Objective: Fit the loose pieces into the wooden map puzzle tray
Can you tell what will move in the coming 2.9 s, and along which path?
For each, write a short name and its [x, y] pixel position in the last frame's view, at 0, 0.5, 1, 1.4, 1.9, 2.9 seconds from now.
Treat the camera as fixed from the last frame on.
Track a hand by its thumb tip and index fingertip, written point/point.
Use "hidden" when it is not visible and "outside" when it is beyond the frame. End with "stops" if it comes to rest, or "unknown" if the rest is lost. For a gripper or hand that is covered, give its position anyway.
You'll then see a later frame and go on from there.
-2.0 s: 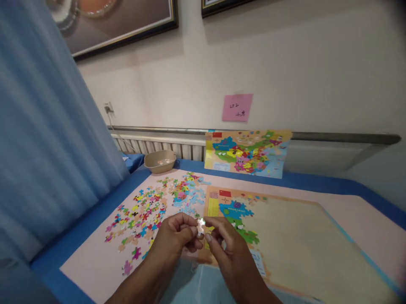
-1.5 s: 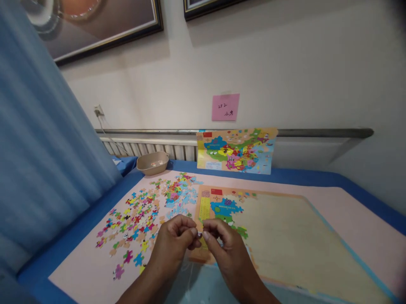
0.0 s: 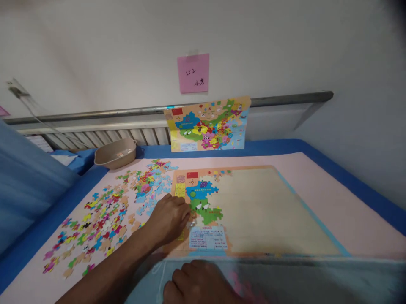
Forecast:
small peach and green jigsaw piece: [192, 220] [195, 221] [198, 222] [201, 223] stops
left hand: [188, 210]/[185, 219] [196, 214]/[192, 223] [196, 214]/[193, 222] [194, 226]/[203, 229] [191, 232]/[205, 229] [196, 232]/[204, 231]
right hand: [172, 286]/[177, 296] [215, 227]/[214, 231] stops

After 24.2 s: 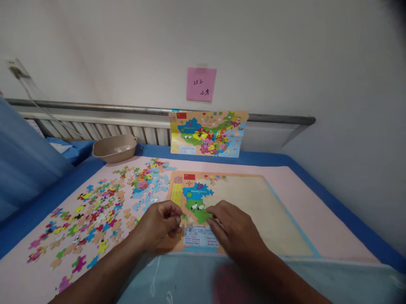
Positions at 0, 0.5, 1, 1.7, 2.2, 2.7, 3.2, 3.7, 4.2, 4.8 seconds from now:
small peach and green jigsaw piece: [184, 220] [190, 227] [191, 226] [195, 232] [224, 214] [219, 221] [219, 223] [218, 223] [218, 223] [214, 223]
left hand: [188, 219]/[181, 216] [189, 226]/[184, 223] [191, 228]/[186, 221] [199, 232]/[190, 225] [195, 252]/[197, 255] [201, 249]/[204, 249] stops
right hand: [213, 214]/[209, 213] [227, 212]/[223, 214] [204, 230]/[200, 223] [198, 234]/[197, 230] [228, 214]/[226, 214] [223, 225]/[222, 221] [222, 225]/[221, 221] [222, 227]/[219, 222] [221, 228]/[217, 222] [223, 227]/[218, 230]

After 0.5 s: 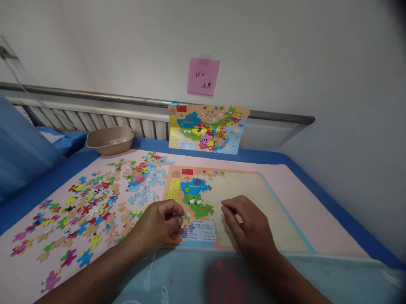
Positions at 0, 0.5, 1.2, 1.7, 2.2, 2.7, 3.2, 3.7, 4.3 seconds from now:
small peach and green jigsaw piece: [187, 221] [187, 220] [192, 226] [221, 209] [215, 216] [216, 218] [214, 218] [214, 218] [210, 218]
left hand: [186, 220]/[181, 217] [188, 222]/[183, 216] [196, 226]/[187, 219] [191, 246]/[193, 250] [197, 244]/[200, 243] stops
right hand: [225, 206]/[221, 208] [201, 224]/[197, 217] [195, 228]/[193, 224] [225, 209]/[224, 209] [219, 220]/[219, 216] [218, 220]/[217, 216] [218, 222]/[215, 217] [217, 223]/[214, 217] [219, 222]/[215, 225]

